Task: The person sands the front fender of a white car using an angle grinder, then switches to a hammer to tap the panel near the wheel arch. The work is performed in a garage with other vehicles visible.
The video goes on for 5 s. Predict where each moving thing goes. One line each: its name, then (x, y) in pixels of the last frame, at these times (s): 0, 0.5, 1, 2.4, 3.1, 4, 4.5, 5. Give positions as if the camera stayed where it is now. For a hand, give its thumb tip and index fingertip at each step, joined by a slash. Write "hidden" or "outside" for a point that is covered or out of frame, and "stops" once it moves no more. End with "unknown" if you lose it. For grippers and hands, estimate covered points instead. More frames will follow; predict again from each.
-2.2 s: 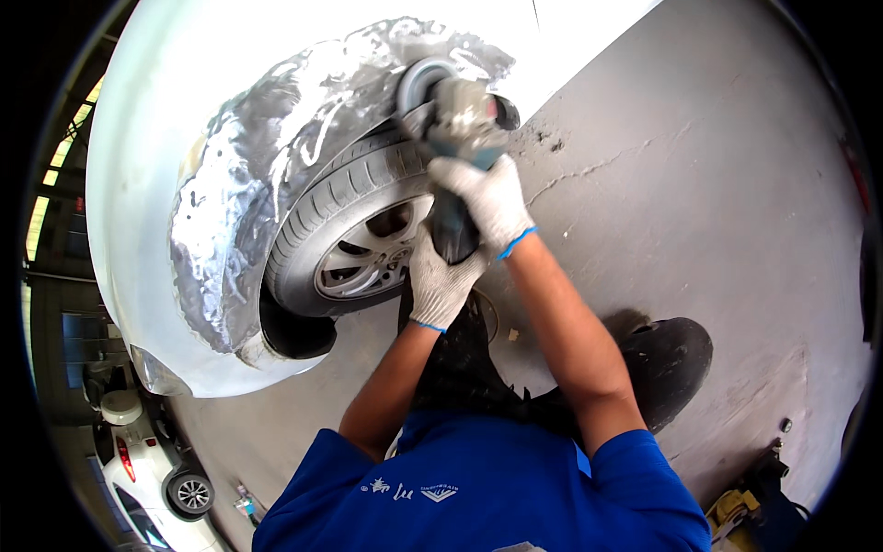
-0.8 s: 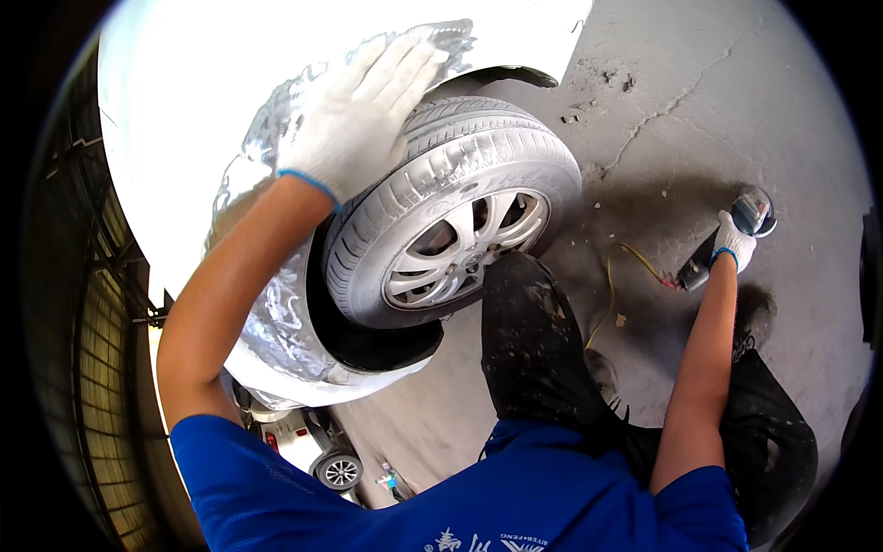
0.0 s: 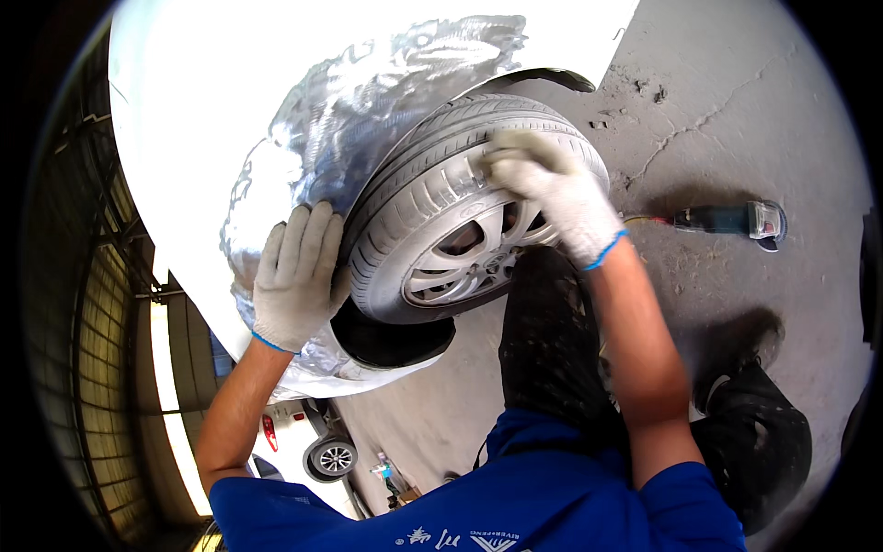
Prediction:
left hand: (338, 267)/(334, 216) (315, 274)/(326, 237) (313, 270)/(325, 243) (448, 223)/(416, 190) (437, 226)/(406, 184) (431, 208)/(389, 184) (481, 154)/(445, 111) (356, 185)/(337, 169)
right hand: (497, 168)/(494, 144) (416, 152)/(404, 140) (415, 151)/(397, 130) (567, 177)/(566, 126) unknown

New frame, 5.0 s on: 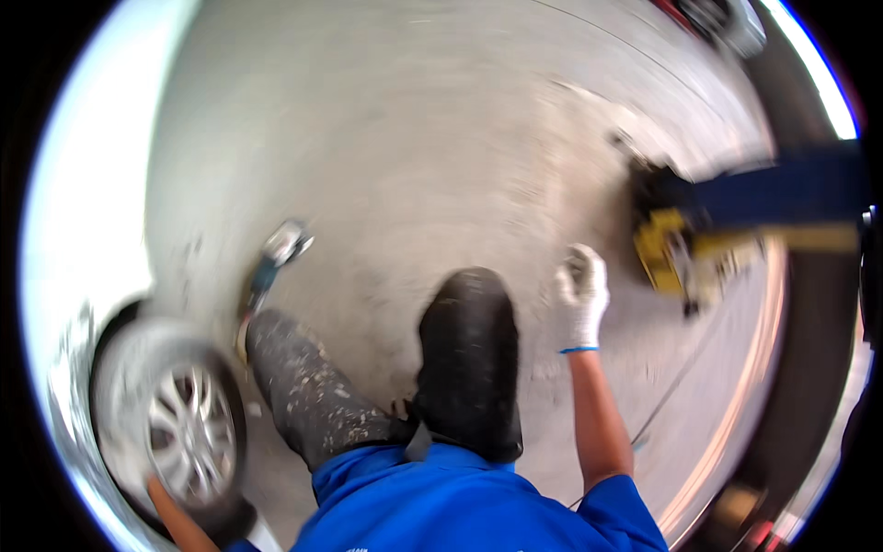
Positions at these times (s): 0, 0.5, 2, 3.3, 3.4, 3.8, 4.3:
left hand: (112, 430)/(98, 428) (115, 426)/(99, 428) (259, 504)/(258, 471) (754, 468)/(755, 459) (747, 489)/(750, 482) (665, 544)/(670, 540) (665, 545)/(673, 542)
right hand: (563, 271)/(575, 249) (526, 336)/(510, 330) outside outside outside (609, 543)/(602, 544) (603, 515)/(599, 515)

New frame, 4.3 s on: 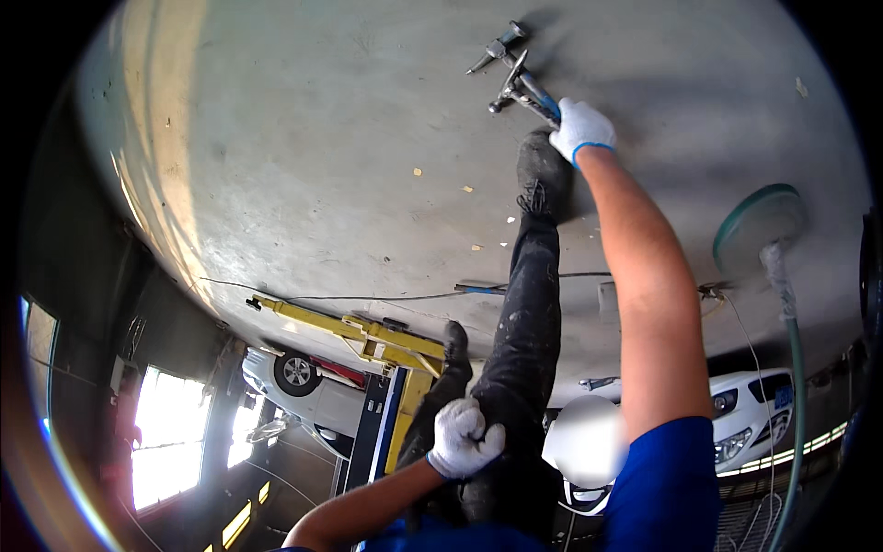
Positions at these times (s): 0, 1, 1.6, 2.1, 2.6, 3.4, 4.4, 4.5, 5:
blue-handled body hammer: (541, 101) hidden (409, 414) (410, 416) (485, 422) (562, 452) (582, 404) (583, 401) (605, 387)
black-handled pick hammer: (530, 80) hidden (405, 417) (407, 416) (482, 427) (560, 459) (581, 410) (584, 409) (587, 405)
left hand: (501, 425)/(474, 434) (159, 325)/(157, 321) (450, 488)/(455, 482) (556, 445)/(569, 437) (629, 459)/(633, 455) (648, 497)/(649, 501) (655, 488)/(662, 486) stops
right hand: (560, 132)/(567, 117) (383, 443)/(380, 443) (398, 426)/(392, 422) (418, 426)/(414, 423) (492, 435)/(491, 433) (565, 466)/(565, 463) (588, 417)/(584, 419) (591, 413)/(589, 414) (593, 409)/(594, 407)

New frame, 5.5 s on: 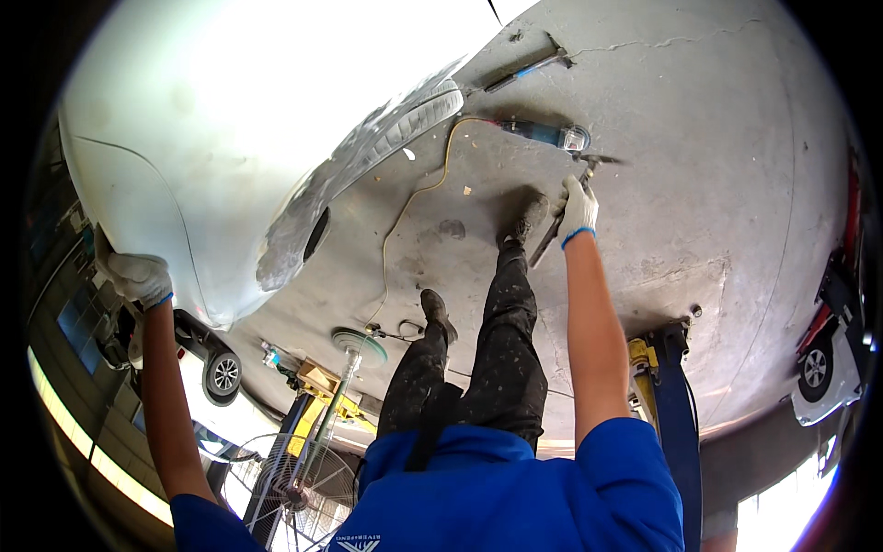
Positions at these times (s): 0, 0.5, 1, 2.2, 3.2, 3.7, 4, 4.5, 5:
black-handled pick hammer: (568, 207) (508, 224) (463, 183) (460, 91) (459, 96) (478, 96) (478, 102) (467, 101) (461, 87)
left hand: (109, 252)/(104, 217) (116, 244)/(103, 220) (113, 249)/(107, 219) (373, 141)/(363, 135) unknown
right hand: (569, 178)/(568, 186) (494, 219)/(501, 217) (451, 183)/(462, 175) (437, 97)/(444, 84) (431, 101)/(451, 96) (437, 86)/(453, 85) (437, 96)/(454, 91) (457, 111)/(473, 105) (449, 98)/(464, 86)

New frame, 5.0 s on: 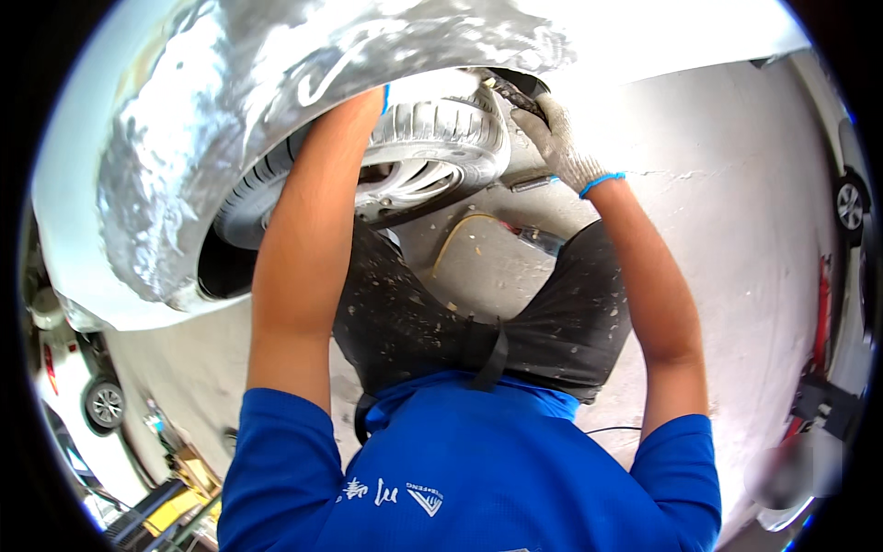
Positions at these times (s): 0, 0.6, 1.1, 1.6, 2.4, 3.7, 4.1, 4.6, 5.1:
black-handled pick hammer: (535, 110) (547, 113) (528, 104) (509, 92) (464, 113) (501, 93) (516, 96) (517, 104) (555, 117)
right hand: (519, 114)/(534, 117) (519, 106)/(535, 105) (510, 101)/(523, 98) (492, 90)/(506, 90) (453, 102)/(463, 108) (486, 74)/(489, 77) (482, 75)/(483, 75) (495, 93)/(507, 108) (525, 90)/(541, 103)

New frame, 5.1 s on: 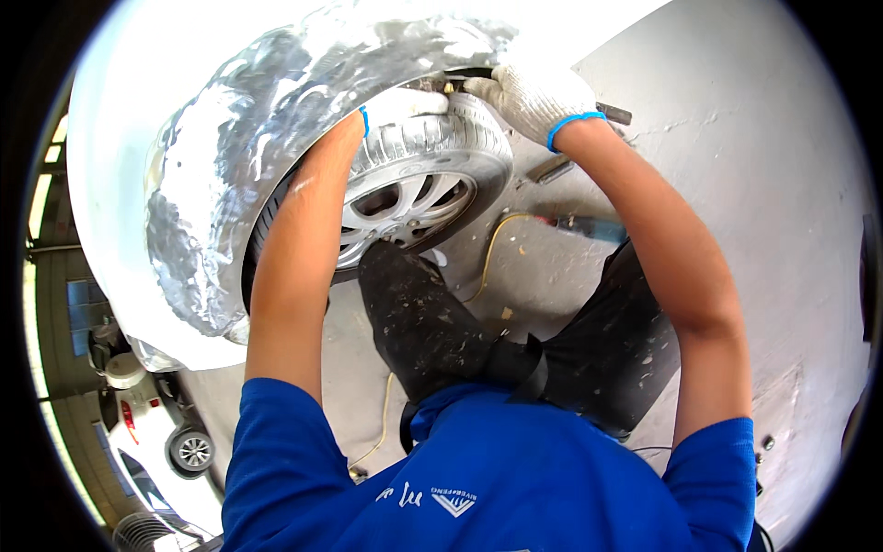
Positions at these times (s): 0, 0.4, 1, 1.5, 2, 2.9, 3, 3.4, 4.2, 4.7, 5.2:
black-handled pick hammer: (517, 95) (517, 87) (500, 79) (524, 98) (543, 97) (518, 93) (524, 91) (553, 123) (546, 121) (575, 149) (536, 141)
left hand: (435, 101)/(439, 107) (464, 107)/(467, 108) (476, 104)/(475, 98) (470, 148)/(503, 146) (458, 65)/(498, 69) (458, 52)/(476, 67) (454, 55)/(479, 66) (483, 86)/(516, 97) (473, 84)/(511, 97) (431, 88)/(417, 66) (415, 99)/(430, 95)
right hand: (474, 82)/(502, 87) (507, 86)/(515, 86) (487, 77)/(542, 90) (521, 104)/(566, 127) (532, 91)/(568, 115) (505, 98)/(529, 119) (514, 96)/(540, 110) (553, 126)/(580, 137) (542, 123)/(587, 147) (575, 153)/(597, 184) (539, 155)/(567, 166)

